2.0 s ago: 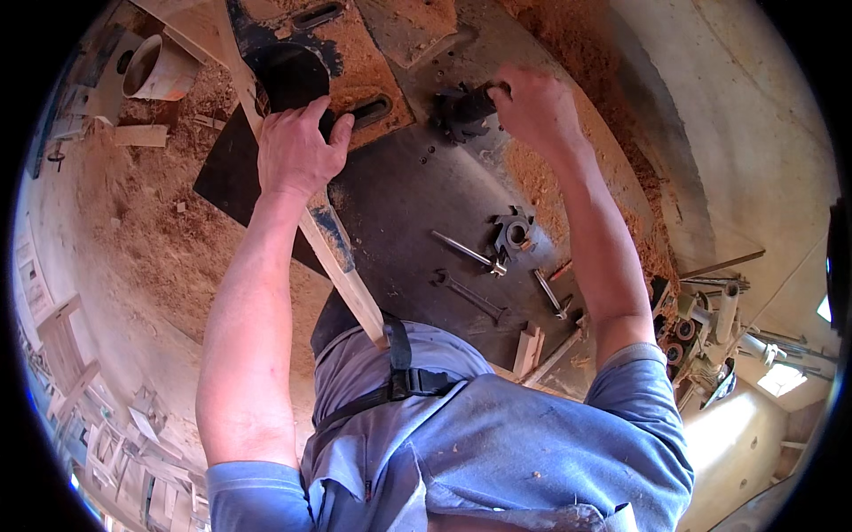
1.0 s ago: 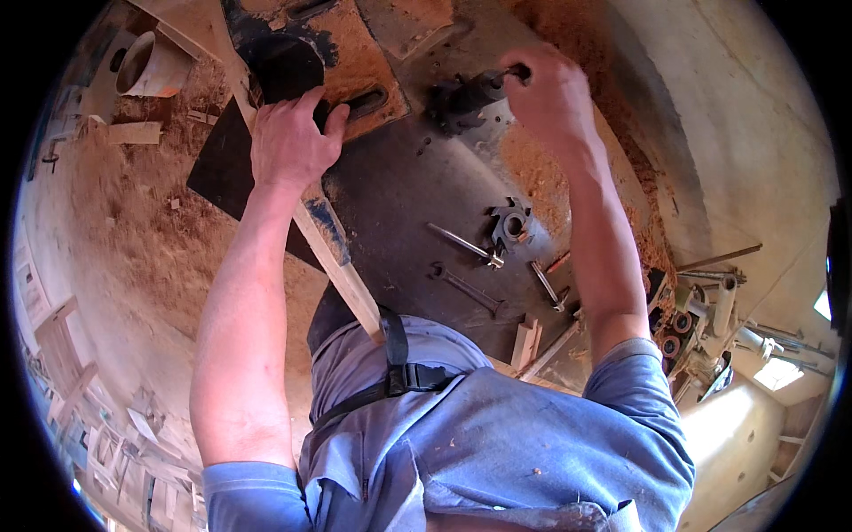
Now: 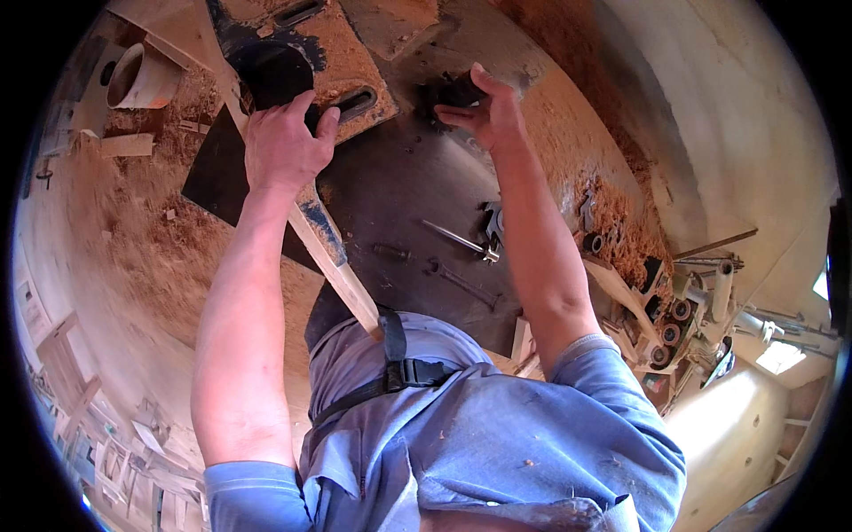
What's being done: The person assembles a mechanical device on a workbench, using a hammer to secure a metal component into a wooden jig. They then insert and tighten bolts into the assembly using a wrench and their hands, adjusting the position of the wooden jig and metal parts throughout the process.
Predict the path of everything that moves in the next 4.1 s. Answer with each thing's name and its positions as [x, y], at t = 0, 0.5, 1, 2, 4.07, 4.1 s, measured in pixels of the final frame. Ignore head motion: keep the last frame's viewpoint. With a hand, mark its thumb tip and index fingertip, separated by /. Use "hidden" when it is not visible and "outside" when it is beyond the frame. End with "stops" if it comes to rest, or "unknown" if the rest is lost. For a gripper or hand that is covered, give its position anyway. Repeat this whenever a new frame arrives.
long dark metal sleeve: [461, 92] [455, 167] [448, 193] stops
short metal spacer ring: hidden [450, 97] [450, 97] [466, 75] hidden hidden
small dark toothed cutter head: [439, 101] [439, 101] [439, 101] [469, 82] [573, 164] [573, 164]
left hand: [334, 111]/[308, 94] [333, 110]/[309, 90] [360, 71]/[344, 55] [481, 37]/[456, 31] [399, 277]/[423, 256] [399, 278]/[423, 257]
right hand: [475, 65]/[459, 77] [476, 144]/[451, 147] [489, 141]/[482, 136] [499, 89]/[494, 79] [571, 176]/[572, 173] [571, 179]/[571, 177]

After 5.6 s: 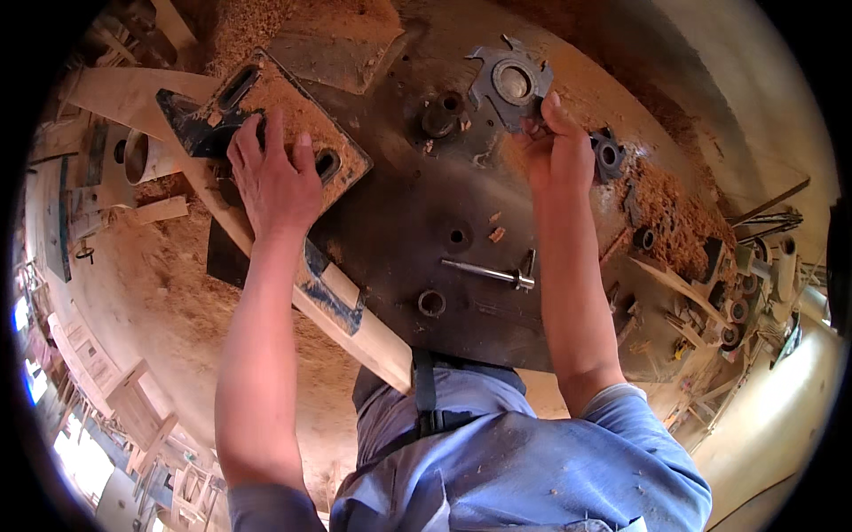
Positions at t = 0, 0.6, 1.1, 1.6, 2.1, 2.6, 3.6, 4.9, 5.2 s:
wooden jig with black metal bracket: [266, 166] [253, 175] [256, 169] [264, 158] [276, 156] [276, 184] [275, 156] [292, 166] [294, 163]
large grey toothed cutter head: [513, 82] [449, 103] [445, 108] [443, 102] [454, 99] [471, 117] [446, 113] stops
right hand: [554, 97]/[541, 101] [491, 99]/[489, 113] [468, 121]/[467, 134] [484, 134]/[479, 145] [492, 112]/[488, 115] [508, 130]/[504, 128] [455, 140]/[461, 65] [446, 253]/[443, 202] [447, 242]/[440, 200]

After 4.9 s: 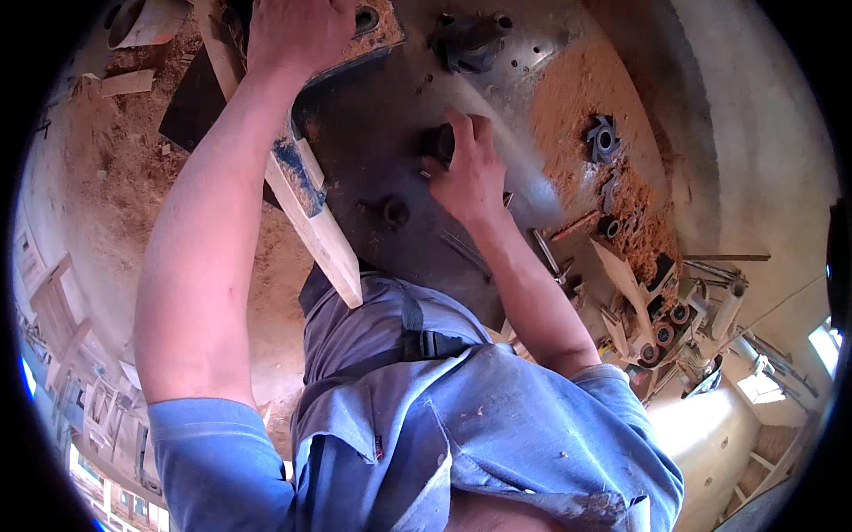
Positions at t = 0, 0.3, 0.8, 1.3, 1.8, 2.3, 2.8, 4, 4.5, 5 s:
wooden jig with black metal bracket: [286, 47] [286, 47] [294, 34] [292, 37] [295, 36] [292, 39] [287, 76] [293, 34] stops
long dark metal sleeve: [439, 142] [440, 141] [543, 57] [514, 14] [528, 12] [513, 21] [470, 141] [516, 23] [522, 23] [510, 21]
right hand: [429, 166]/[449, 113] [434, 156]/[446, 109] [532, 71]/[559, 29] [519, 32]/outside [519, 30]/outside [490, 37]/[512, 4] [447, 168]/[463, 133] [492, 44]/[513, 8] [507, 38]/[523, 7] [497, 35]/[511, 7]

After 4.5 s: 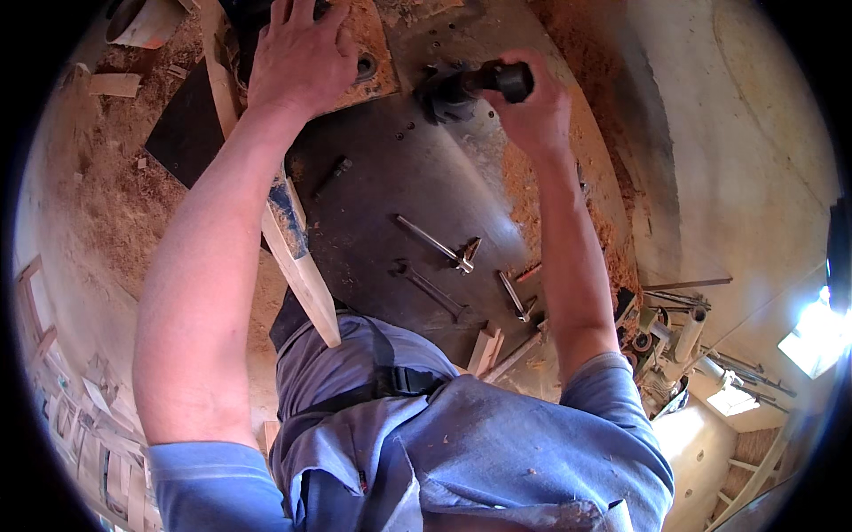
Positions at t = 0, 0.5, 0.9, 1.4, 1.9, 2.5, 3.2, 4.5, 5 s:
dark spindle bolt: [333, 174] [333, 174] [333, 174] [333, 174] [333, 174] [333, 174] [333, 174] [534, 75] [523, 82]
long dark metal sleeve: [507, 80] [495, 76] [503, 81] [536, 80] [491, 82] [494, 79] [476, 81] [483, 80] [483, 80]
right hand: [489, 90]/[508, 62] [480, 87]/[496, 60] [489, 95]/[505, 68] [495, 90]/[522, 64] [476, 97]/[492, 59] [486, 92]/[499, 55] [486, 90]/[490, 53] [516, 76]/[523, 68] [530, 94]/[522, 69]

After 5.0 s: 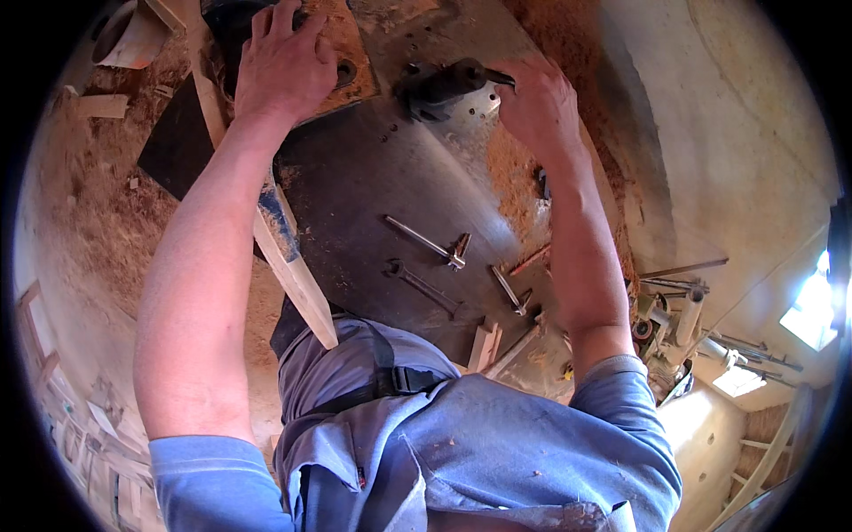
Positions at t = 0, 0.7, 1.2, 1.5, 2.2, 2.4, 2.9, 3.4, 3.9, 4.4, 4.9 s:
dark spindle bolt: [498, 77] [483, 64] [483, 65] [487, 68] [476, 63] [473, 61] [466, 58] [464, 62] [468, 63] [476, 62] [466, 54]
left hand: [316, 38]/[317, 10] [319, 40]/[318, 11] [318, 37]/[321, 7] [321, 37]/[322, 8] [307, 38]/[303, 12] [337, 51]/[328, 12] [480, 69]/[466, 46] [469, 64]/[474, 56] [477, 80]/[478, 63] [486, 74]/[485, 65] [466, 52]/[465, 45]
right hand: [507, 88]/[497, 65] [480, 69]/[481, 51] [472, 57]/[482, 47] [469, 59]/[482, 46] [283, 320]/[304, 260] [287, 301]/[299, 256] [300, 293]/[306, 269] [292, 295]/[296, 267] stops

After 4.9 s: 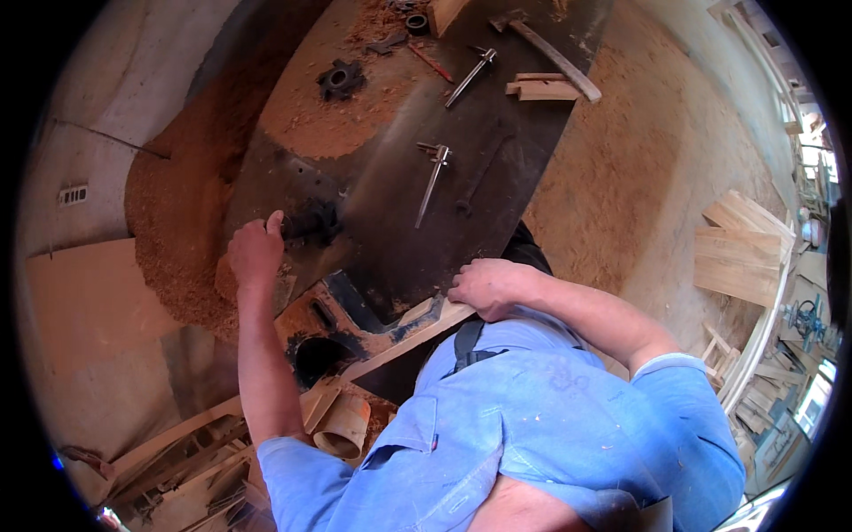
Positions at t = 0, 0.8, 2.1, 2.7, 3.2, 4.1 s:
left hand: [274, 231]/[270, 232] [276, 222]/[272, 222] [285, 229]/[280, 220] stops

